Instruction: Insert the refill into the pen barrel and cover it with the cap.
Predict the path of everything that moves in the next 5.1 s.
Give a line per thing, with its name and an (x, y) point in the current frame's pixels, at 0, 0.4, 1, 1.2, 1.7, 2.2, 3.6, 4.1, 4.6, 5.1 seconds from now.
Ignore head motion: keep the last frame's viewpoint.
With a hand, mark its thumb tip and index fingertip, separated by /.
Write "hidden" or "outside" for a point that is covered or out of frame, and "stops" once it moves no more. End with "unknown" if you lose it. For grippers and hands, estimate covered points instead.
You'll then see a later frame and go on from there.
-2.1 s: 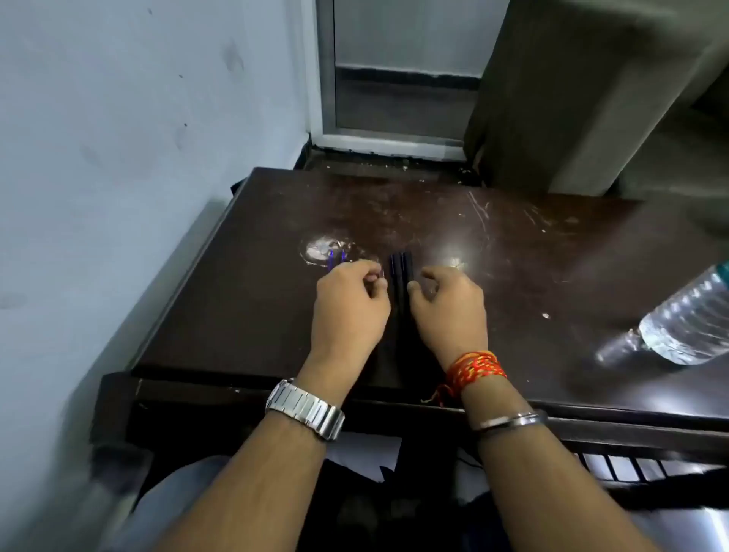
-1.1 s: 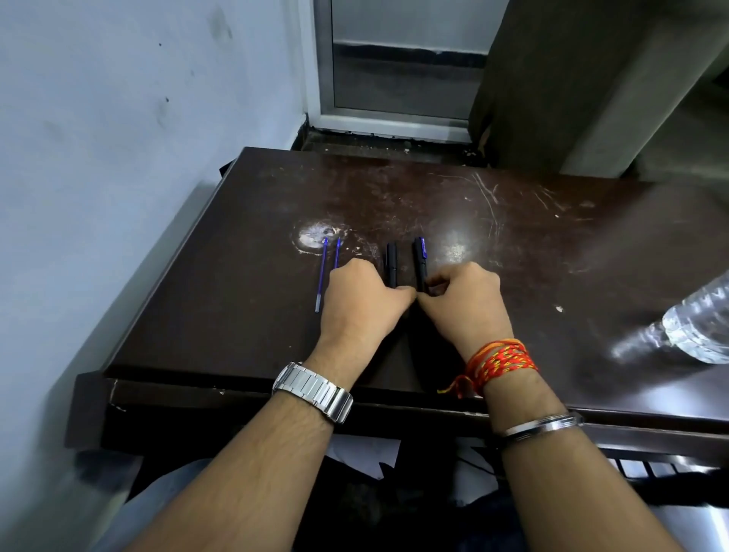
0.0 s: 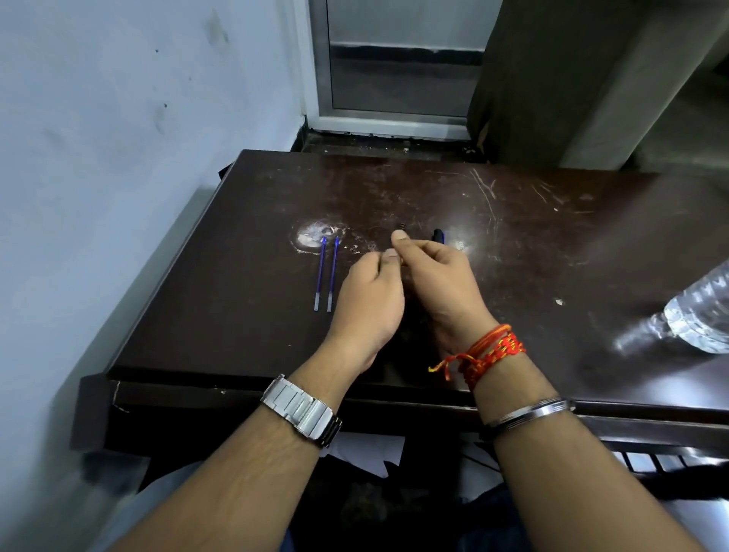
black pen barrel: (408, 283) (406, 295) (403, 314) (405, 316) hidden hidden (400, 274) stops
black pen grip with blue tip: hidden hidden (396, 261) (405, 259) (404, 239) (403, 235) (401, 247) (406, 247) stops
left hand: (392, 252)/(409, 270) (410, 247)/(432, 244) (414, 280)/(414, 284) (419, 283)/(406, 277) (402, 268)/(380, 235) (401, 271)/(369, 238) (403, 274)/(372, 240) (405, 277)/(375, 243) stops
right hand: (390, 233)/(381, 258) (408, 223)/(392, 243) (453, 253)/(467, 266) (450, 230)/(461, 254) (389, 241)/(391, 244) (400, 238)/(409, 229) (405, 242)/(413, 232) (405, 240)/(410, 230) (398, 245)/(409, 229) (411, 249)/(412, 229)

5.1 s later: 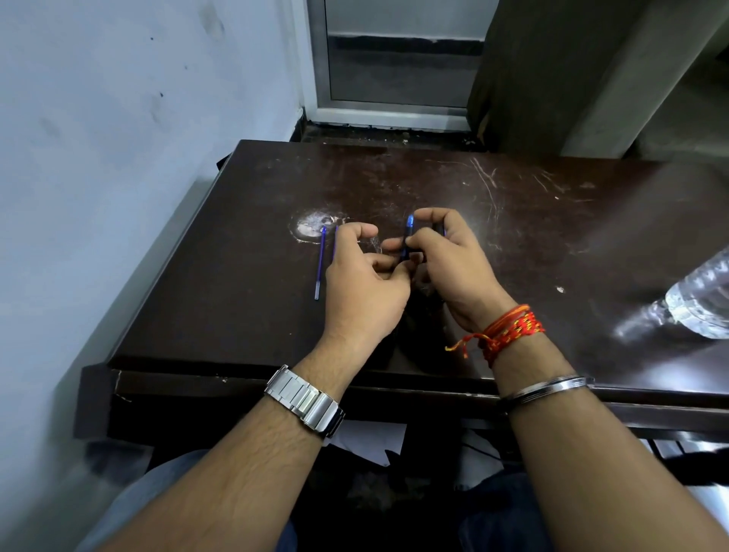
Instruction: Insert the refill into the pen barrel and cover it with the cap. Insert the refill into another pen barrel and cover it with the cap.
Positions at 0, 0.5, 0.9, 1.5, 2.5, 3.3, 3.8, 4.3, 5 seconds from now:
black pen barrel: (403, 259) (412, 268) (403, 276) (398, 275) hidden hidden hidden hidden hidden
black pen grip with blue tip: (408, 231) (449, 196) (472, 250) hidden (460, 249) stops
blue ink refill: hidden (421, 246) (409, 255) (403, 256) (428, 249) (423, 263) stops
blue ink refill: (337, 252) (337, 252) (337, 252) (337, 252) (337, 252) (337, 252) (337, 252) (337, 252) (339, 234)
left hand: (406, 265)/(378, 231) (416, 268)/(400, 241) (406, 276)/(409, 264) (403, 277)/(403, 267) (420, 274)/(419, 293) (424, 269)/(427, 284) (425, 269)/(421, 276) (349, 252)/(345, 267) (339, 271)/(333, 279)
right hand: (411, 237)/(413, 216) (442, 203)/(458, 195) (468, 258)/(472, 261) (413, 234)/(420, 264) (438, 241)/(430, 254) (469, 252)/(460, 245) (468, 248)/(469, 242) (470, 243)/(471, 247) (455, 232)/(452, 238)

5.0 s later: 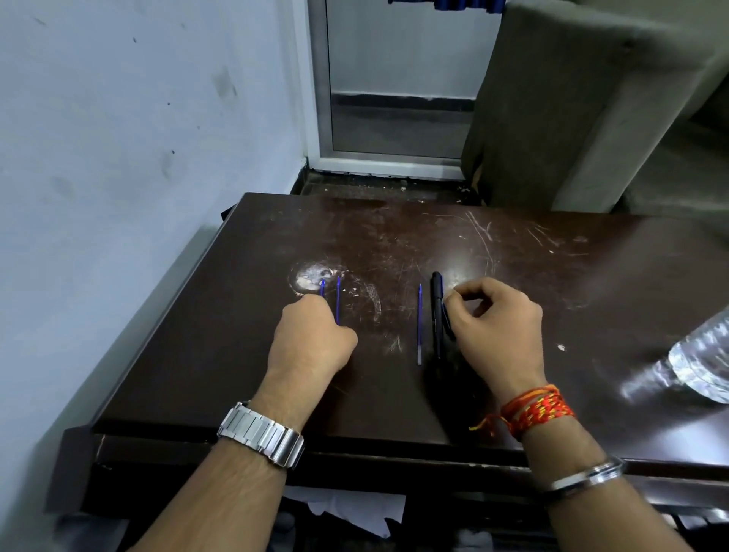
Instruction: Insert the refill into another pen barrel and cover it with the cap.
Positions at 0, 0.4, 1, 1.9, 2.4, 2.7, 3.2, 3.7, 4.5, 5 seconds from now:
black pen barrel: hidden hidden (387, 331) (360, 324) (373, 347) (379, 342) (391, 364) (406, 340) (408, 347) (394, 337)
black pen grip with blue tip: (458, 304) (458, 304) (458, 304) (458, 304) (459, 306) (465, 309) (466, 276) (437, 264) (435, 265) (405, 293)
blue ink refill: (337, 303) (410, 264) (425, 244) (365, 266) (362, 256) (370, 272) (409, 307) (429, 318) (421, 329) hidden
left hand: (337, 327)/(331, 336) (400, 317)/(399, 330) (418, 339)/(408, 306) (387, 318)/(382, 298) (376, 297)/(373, 286) (388, 298)/(374, 288) (414, 328)/(400, 300) (429, 346)/(419, 313) (428, 354)/(419, 316) (420, 337)/(401, 298)
right hand: (453, 291)/(450, 297) (404, 303)/(398, 311) (414, 279)/(407, 287) (459, 308)/(455, 314) (470, 309)/(465, 307) (477, 315)/(467, 307) (471, 287)/(461, 283) (431, 276)/(423, 275) (431, 281)/(420, 277) (395, 312)/(410, 318)

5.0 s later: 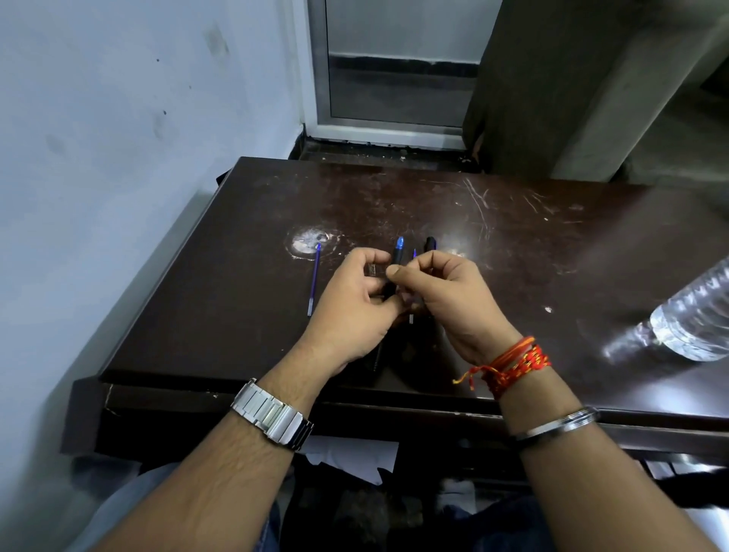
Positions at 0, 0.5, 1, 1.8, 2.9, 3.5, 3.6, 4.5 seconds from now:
left hand: (412, 296)/(394, 259) (409, 298)/(389, 251) (412, 300)/(378, 243) (410, 297)/(369, 236) stops
right hand: (387, 271)/(402, 277) (390, 260)/(398, 250) (382, 271)/(395, 259) stops

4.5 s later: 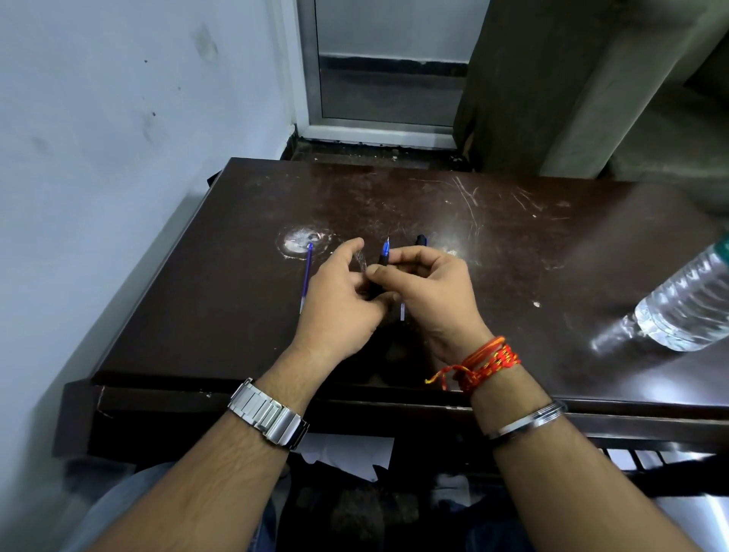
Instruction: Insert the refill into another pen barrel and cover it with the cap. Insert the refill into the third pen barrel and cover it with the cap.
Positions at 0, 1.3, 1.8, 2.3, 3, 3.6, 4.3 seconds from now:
black pen cap with blue clip: hidden hidden hidden (430, 279) (412, 234) (414, 226) (383, 252)
black pen grip with blue tip: (384, 255) (386, 250) (377, 251) (372, 259) (381, 267) (391, 273) hidden
left hand: (397, 295)/(361, 235) (388, 285)/(360, 235) (390, 279)/(351, 231) (384, 282)/(347, 237) (394, 292)/(372, 253) (401, 300)/(384, 260) (384, 295)/(383, 248)
right hand: (367, 272)/(381, 260) (375, 257)/(374, 255) (398, 237)/(399, 249) (442, 276)/(445, 270) (416, 248)/(415, 235) (410, 240)/(417, 238) (364, 272)/(377, 220)

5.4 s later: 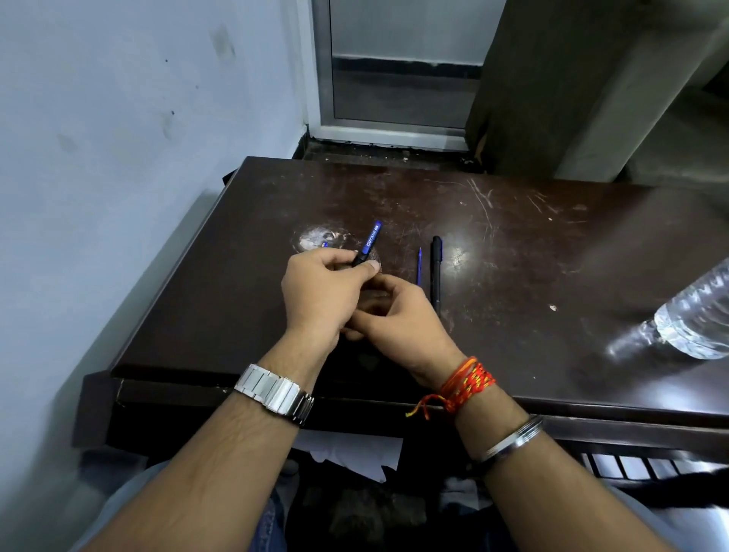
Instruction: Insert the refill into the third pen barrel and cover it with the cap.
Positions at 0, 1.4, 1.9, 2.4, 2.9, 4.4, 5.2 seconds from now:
black pen barrel: (354, 267) (342, 299) (340, 284) (340, 284) (340, 284) hidden hidden
black pen cap with blue clip: (369, 241) (347, 253) (345, 249) (345, 249) (345, 249) (345, 249) hidden
black pen with blue clip: (435, 274) (435, 274) (439, 275) (384, 247) (413, 256) (418, 283) (414, 284)
left hand: (377, 261)/(361, 257) (349, 265)/(335, 286) (343, 285)/(331, 292) (381, 242)/(372, 275) (410, 262)/(421, 271) (418, 295)/(409, 292) (417, 292)/(387, 254)
right hand: (343, 314)/(345, 292) (417, 277)/(416, 284) (438, 291)/(443, 303) (381, 280)/(380, 284) (407, 236)/(398, 261) (409, 252)/(402, 269) (411, 252)/(419, 243)

